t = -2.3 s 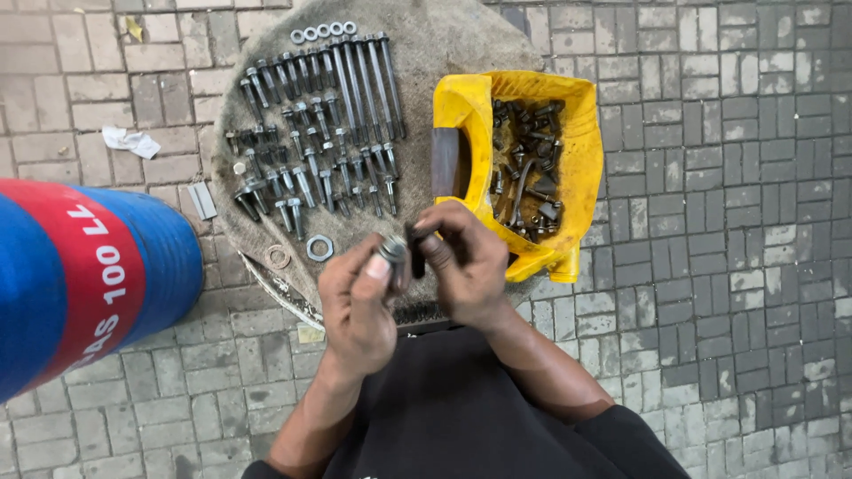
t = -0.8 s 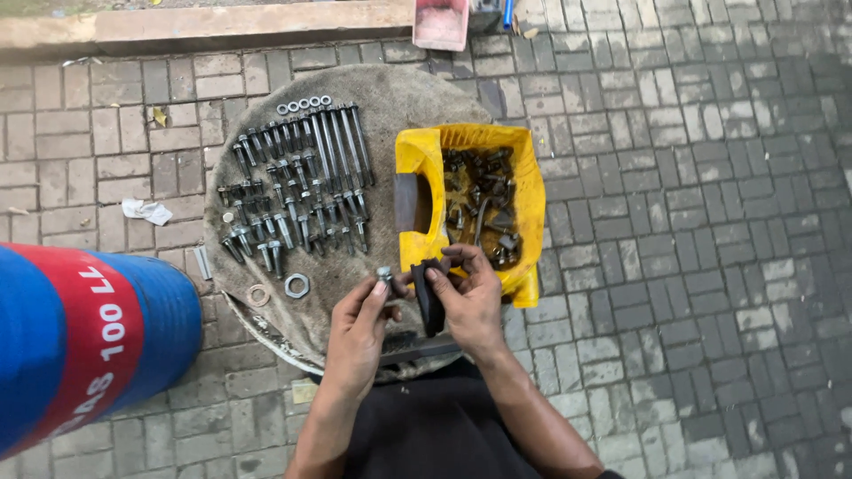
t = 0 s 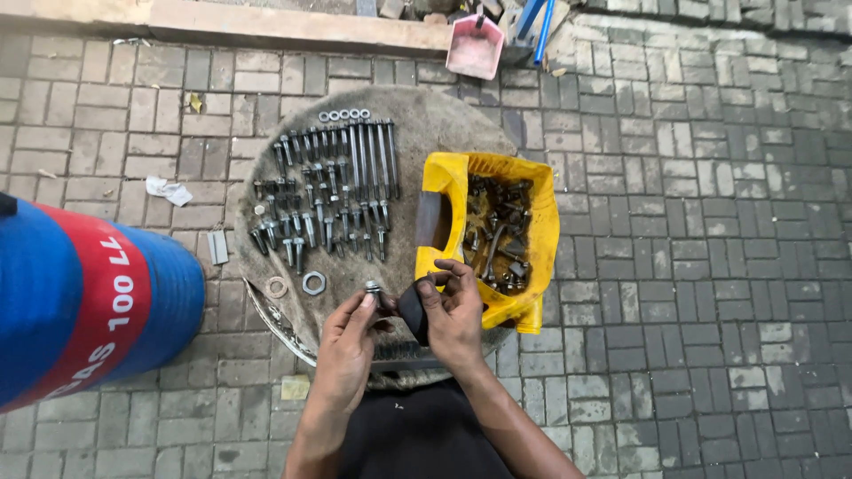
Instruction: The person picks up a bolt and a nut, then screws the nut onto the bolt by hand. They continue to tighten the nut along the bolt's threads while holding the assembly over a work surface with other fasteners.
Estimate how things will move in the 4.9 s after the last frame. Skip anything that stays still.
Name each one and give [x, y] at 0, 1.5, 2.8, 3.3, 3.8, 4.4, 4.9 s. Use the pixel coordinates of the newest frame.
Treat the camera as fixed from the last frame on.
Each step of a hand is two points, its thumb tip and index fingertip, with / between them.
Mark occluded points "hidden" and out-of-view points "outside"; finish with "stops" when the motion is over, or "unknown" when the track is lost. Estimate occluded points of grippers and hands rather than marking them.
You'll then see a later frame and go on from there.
short silver hex bolt: [373, 290] [366, 290] [355, 265] stops
folded dark sandpaper piece: [414, 310] [394, 308] [369, 290] [366, 284] [368, 280] [378, 283] [365, 287]
left hand: [371, 299]/[385, 299] [365, 298]/[379, 301] [362, 281]/[372, 269] [363, 280]/[366, 263] [360, 283]/[365, 266] [360, 281]/[367, 274] [359, 279]/[364, 273]
right hand: [421, 284]/[436, 264] [406, 289]/[398, 283] [366, 285]/[357, 268] [365, 281]/[359, 267] [368, 271]/[363, 260] [362, 276]/[367, 269] [358, 281]/[357, 272]

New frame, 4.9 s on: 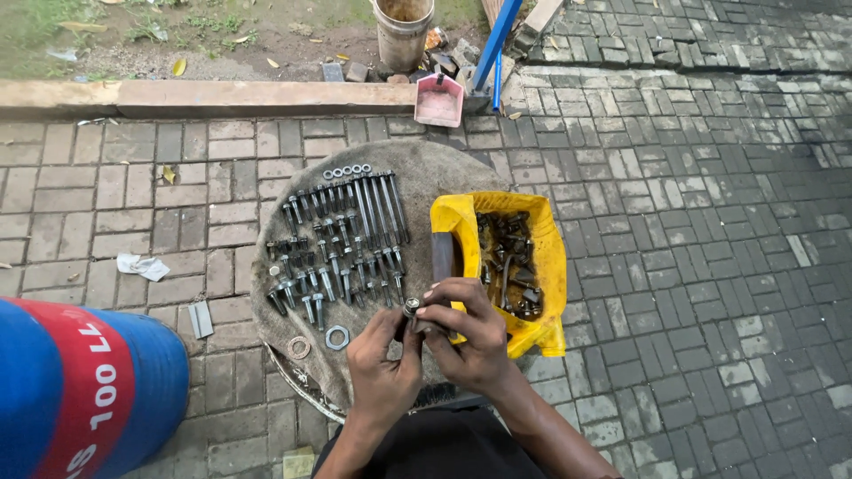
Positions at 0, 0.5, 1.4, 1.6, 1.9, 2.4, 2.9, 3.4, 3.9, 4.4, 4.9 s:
folded dark sandpaper piece: [431, 326] [421, 308] [417, 297] [421, 295] [424, 294] [426, 293] [424, 294] [428, 294] [428, 297] [428, 298] [446, 293]
left hand: [417, 321]/[419, 314] [412, 319]/[418, 309] [413, 317]/[413, 298] [415, 318]/[416, 304] [416, 319]/[418, 305] [418, 317]/[422, 305] [418, 316]/[423, 309] [424, 319]/[427, 304] [426, 319]/[429, 308] [424, 321]/[425, 304] [424, 325]/[428, 331]
right hand: [425, 322]/[421, 313] [421, 311]/[418, 304] [417, 317]/[412, 310] [423, 317]/[416, 306] [428, 315]/[421, 310] [432, 309]/[423, 303] [428, 308]/[420, 303] [433, 310]/[427, 305] [434, 317]/[426, 312] [433, 310]/[424, 305] [447, 295]/[440, 286]

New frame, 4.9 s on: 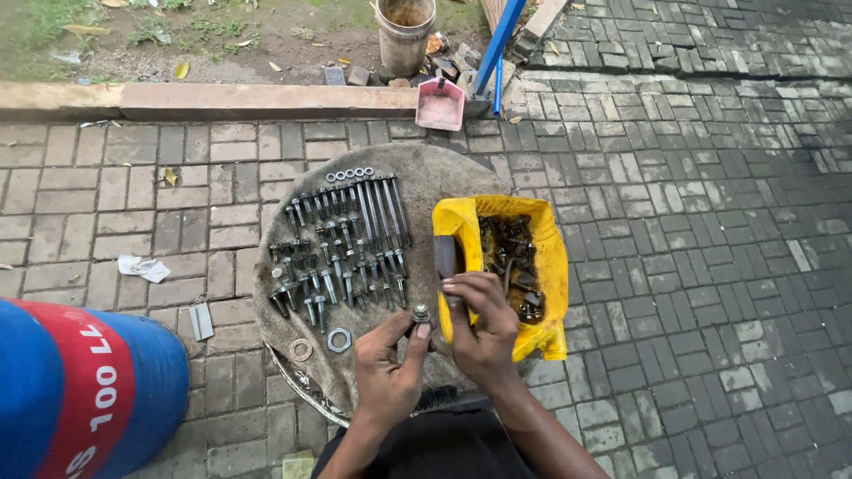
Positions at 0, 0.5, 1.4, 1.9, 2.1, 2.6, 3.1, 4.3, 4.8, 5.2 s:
short silver hex bolt: [419, 315] [413, 315] [418, 315] [417, 315] [417, 318] [407, 321] [412, 320] [424, 344] [426, 368] [431, 373]
folded dark sandpaper piece: [450, 295] [429, 323] [432, 313] [431, 317] [433, 316] [433, 304] [425, 316] [444, 310] [430, 348] [439, 353]
left hand: [429, 326]/[431, 332] [419, 325]/[427, 336] [422, 328]/[425, 324] [422, 331]/[430, 323] [423, 330]/[430, 327] [406, 331]/[426, 345] [411, 332]/[428, 349] [421, 347]/[408, 372] [426, 366]/[411, 389] [430, 373]/[430, 396]
right hand: [451, 297]/[444, 288] [434, 321]/[425, 310] [436, 314]/[428, 305] [435, 329]/[427, 318] [437, 327]/[430, 317] [441, 311]/[434, 302] [433, 331]/[427, 318] [450, 342]/[441, 336] [456, 367]/[438, 377] [462, 366]/[444, 376]

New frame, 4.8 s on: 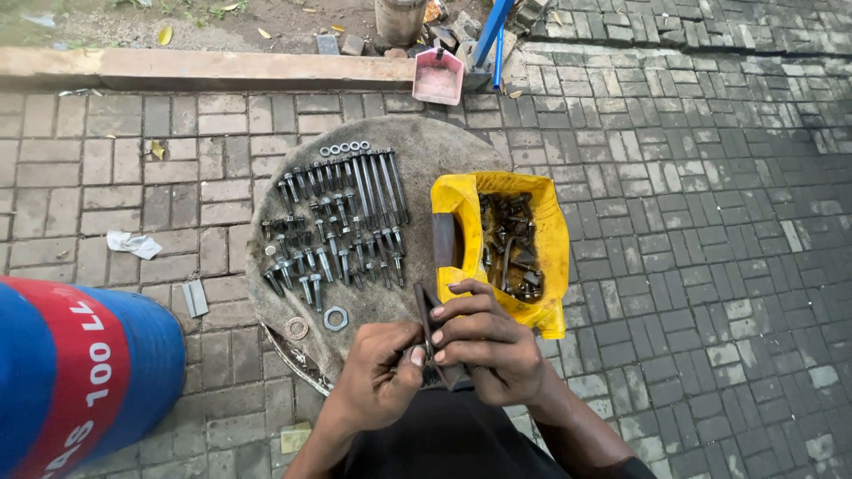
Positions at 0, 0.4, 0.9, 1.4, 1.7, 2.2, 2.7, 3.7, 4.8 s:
short silver hex bolt: [426, 350] [431, 355] [435, 362] [434, 355] [439, 360] [438, 362] [442, 349] [493, 357] [427, 320]
folded dark sandpaper piece: [430, 330] [439, 335] [457, 345] [442, 339] [450, 341] [460, 306] [472, 356] [521, 359] [466, 325]
left hand: [426, 348]/[411, 370] [431, 355]/[429, 378] [431, 363]/[404, 381] [433, 355]/[413, 373] [437, 365]/[411, 379] [434, 362]/[409, 383] [442, 356]/[421, 373] [501, 361]/[476, 384] [425, 323]/[403, 344]
right hand: [457, 349]/[438, 359] [463, 348]/[444, 358] [469, 349]/[457, 342] [459, 356]/[442, 348] [457, 366]/[448, 357] [469, 330]/[451, 332] [463, 354]/[465, 340] [510, 354]/[502, 343] [463, 312]/[460, 307]

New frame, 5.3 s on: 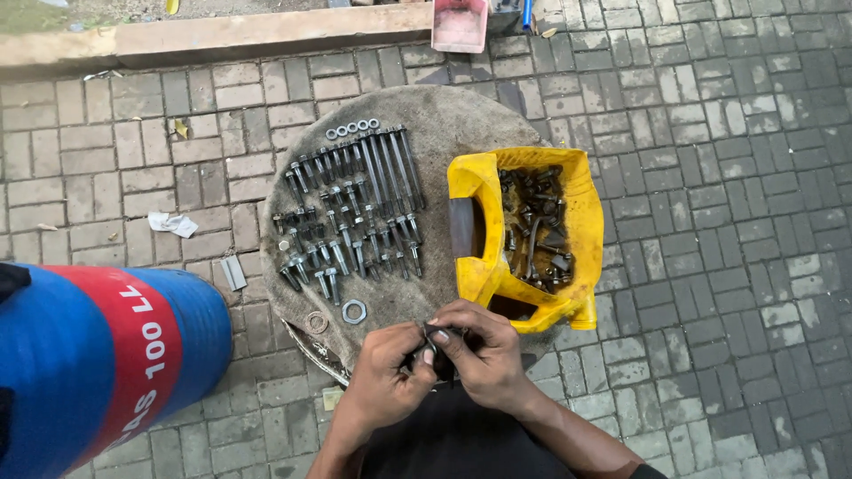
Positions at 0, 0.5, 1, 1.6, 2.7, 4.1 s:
short silver hex bolt: [429, 345] [431, 332] [435, 336] [442, 359] [454, 345] [440, 363]
folded dark sandpaper piece: [442, 347] [451, 335] [452, 345] [479, 318] [473, 348] [474, 371]
left hand: [433, 349]/[416, 367] [433, 340]/[419, 360] [437, 344]/[420, 364] [440, 363]/[421, 379] [455, 353]/[449, 354] [444, 377]/[426, 378]
right hand: [435, 333]/[432, 326] [441, 320]/[444, 312] [444, 326]/[447, 319] [482, 300]/[488, 295] [462, 335]/[466, 326] [465, 365]/[471, 340]

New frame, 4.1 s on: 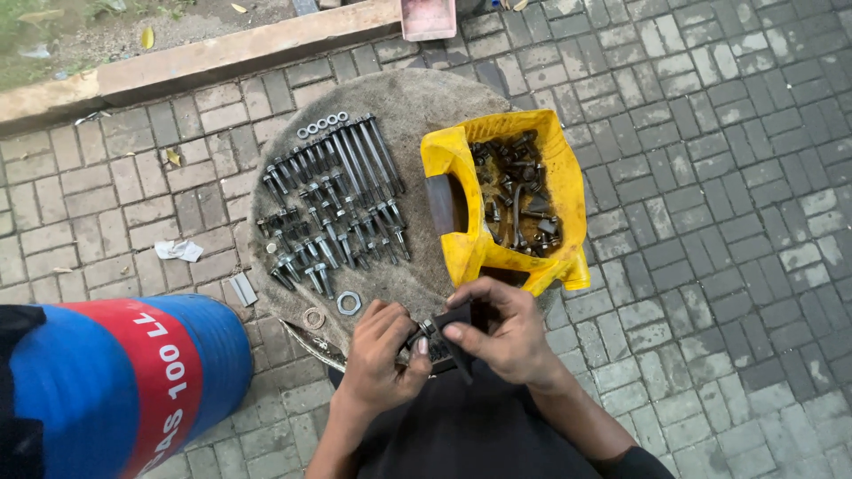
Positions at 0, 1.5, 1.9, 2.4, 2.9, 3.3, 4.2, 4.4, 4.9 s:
short silver hex bolt: [422, 330] [415, 330] [415, 326] [426, 334] [424, 331] [419, 334] [416, 317] [430, 331] [452, 347]
folded dark sandpaper piece: [457, 334] [444, 331] [440, 323] [447, 328] [444, 318] [445, 325] [450, 335] [453, 340] [478, 312]
left hand: [425, 343]/[411, 348] [419, 344]/[404, 347] [417, 336]/[408, 340] [431, 362]/[409, 351] [418, 339]/[410, 350] [430, 367]/[408, 347] [431, 341]/[406, 337] [447, 361]/[426, 345] [451, 361]/[434, 363]
right hand: [447, 329]/[452, 305] [428, 326]/[434, 302] [421, 311]/[430, 292] [429, 310]/[440, 291] [427, 312]/[438, 292] [430, 321]/[438, 299] [429, 318]/[448, 307] [432, 314]/[448, 305] [467, 291]/[484, 281]

